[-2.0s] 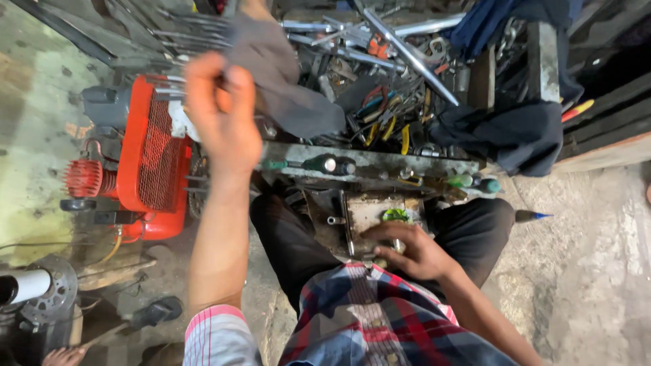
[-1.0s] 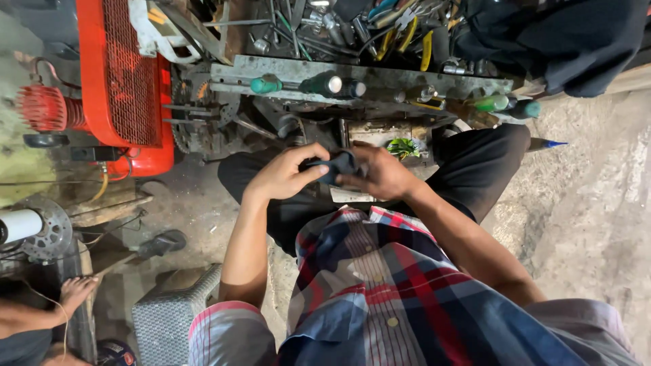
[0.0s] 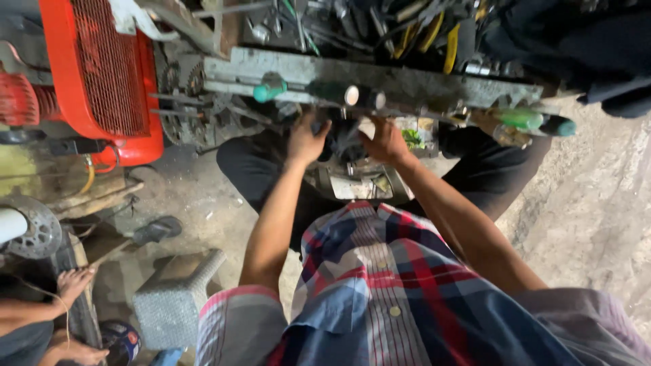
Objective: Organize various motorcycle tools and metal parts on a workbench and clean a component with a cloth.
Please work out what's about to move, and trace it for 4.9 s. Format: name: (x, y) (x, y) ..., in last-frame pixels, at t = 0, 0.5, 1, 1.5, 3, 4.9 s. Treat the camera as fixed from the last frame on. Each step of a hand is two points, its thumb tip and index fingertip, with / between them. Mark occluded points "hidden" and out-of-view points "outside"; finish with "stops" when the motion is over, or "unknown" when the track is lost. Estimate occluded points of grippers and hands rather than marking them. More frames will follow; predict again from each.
left hand: (328, 126)/(315, 112) (344, 151)/(365, 134) (404, 173)/(415, 179) outside outside outside
right hand: (358, 134)/(364, 113) (357, 139)/(354, 121) (394, 158)/(394, 147) (465, 148)/(477, 135) (475, 144)/(483, 135) (454, 146)/(468, 139)

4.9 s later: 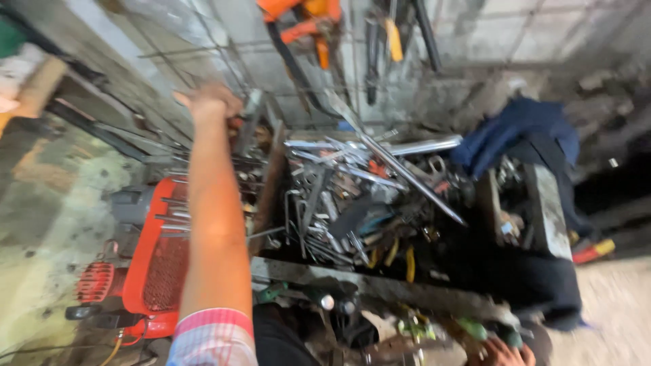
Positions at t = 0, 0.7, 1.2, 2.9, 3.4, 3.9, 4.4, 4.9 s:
blue-handled pliers: (374, 223) (365, 223) (358, 223) hidden hidden (222, 99) (240, 114) hidden
left hand: (234, 101)/(219, 91) (412, 221)/(394, 207) (395, 210)/(379, 197) unknown
right hand: (472, 348)/(486, 342) (476, 353)/(488, 346) (475, 349)/(485, 343) (480, 356)/(489, 342) (478, 359)/(489, 348) (475, 362)/(489, 343) outside/(486, 349) (475, 359)/(488, 349)

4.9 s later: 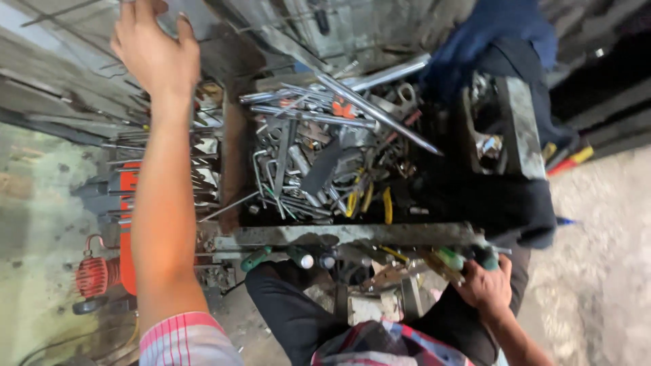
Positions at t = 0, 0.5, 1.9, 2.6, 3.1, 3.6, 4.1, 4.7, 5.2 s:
dark metal pliers: hidden (362, 161) (337, 162) (163, 18) (124, 6) (133, 21) (155, 50) hidden hidden
left hand: (185, 30)/(166, 11) (365, 177)/(359, 163) (346, 169)/(338, 156) (162, 1)/outside outside (125, 9)/(117, 6) (138, 33)/(120, 27) (218, 26)/(209, 9) (373, 185)/(372, 159)
right hand: (456, 277)/(467, 266) (447, 268)/(454, 258) (452, 269)/(460, 265) (452, 270)/(460, 268) (447, 268)/(453, 256) (449, 271)/(461, 252) (448, 271)/(459, 252) (455, 277)/(461, 271) (451, 265)/(457, 265)

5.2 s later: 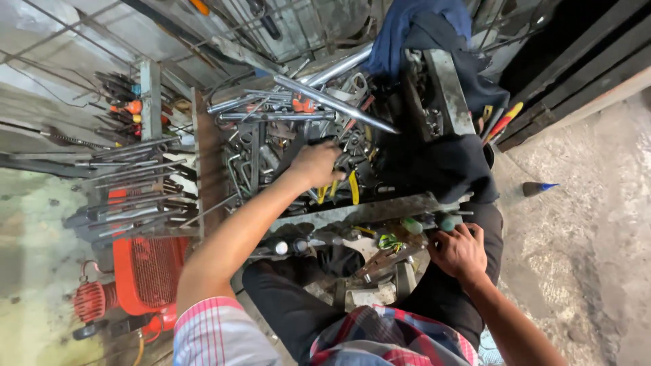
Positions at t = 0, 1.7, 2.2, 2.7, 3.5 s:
worn dark-handled pliers: (339, 163) (65, 51) (108, 79) (131, 82) hidden
left hand: (342, 177)/(338, 154) (82, 53)/(65, 56) (103, 75)/(98, 74) (128, 64)/(109, 60) (341, 160)/(324, 150)

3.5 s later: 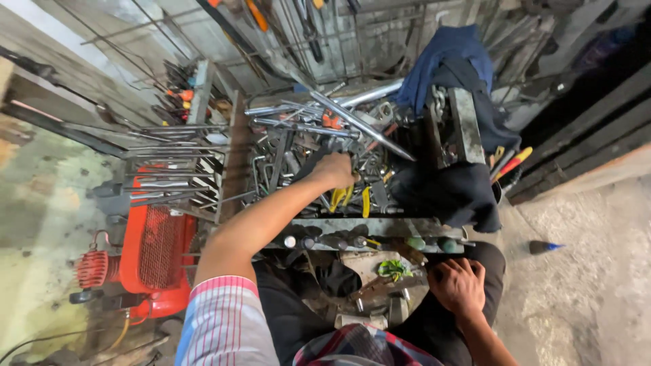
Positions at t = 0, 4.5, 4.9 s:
yellow-handled pliers: (343, 193) (183, 87) (184, 86)
left hand: (359, 178)/(345, 167) (180, 64)/(173, 62) (184, 65)/(188, 62)

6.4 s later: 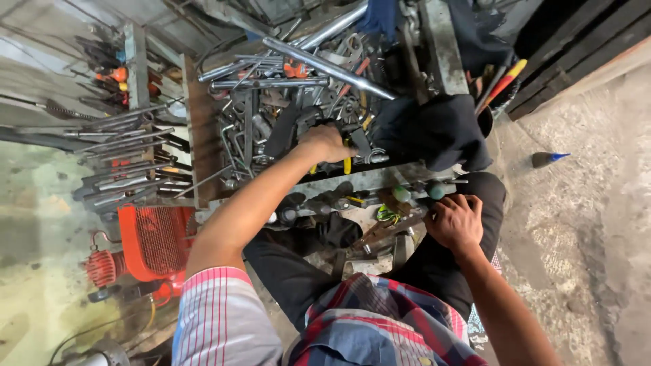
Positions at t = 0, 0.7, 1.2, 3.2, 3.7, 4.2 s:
yellow-handled long-nose pliers: (340, 159) (206, 101) (73, 72) (72, 34) (78, 36) (80, 33)
left hand: (360, 152)/(332, 141) (210, 118)/(197, 63) (77, 71)/(43, 55) (80, 35)/(37, 12) (77, 19)/(52, 12) (72, 16)/(27, 13)
right hand: (429, 211)/(436, 209) (426, 215)/(435, 211) (430, 215)/(437, 208) (474, 132)/(474, 123) unknown

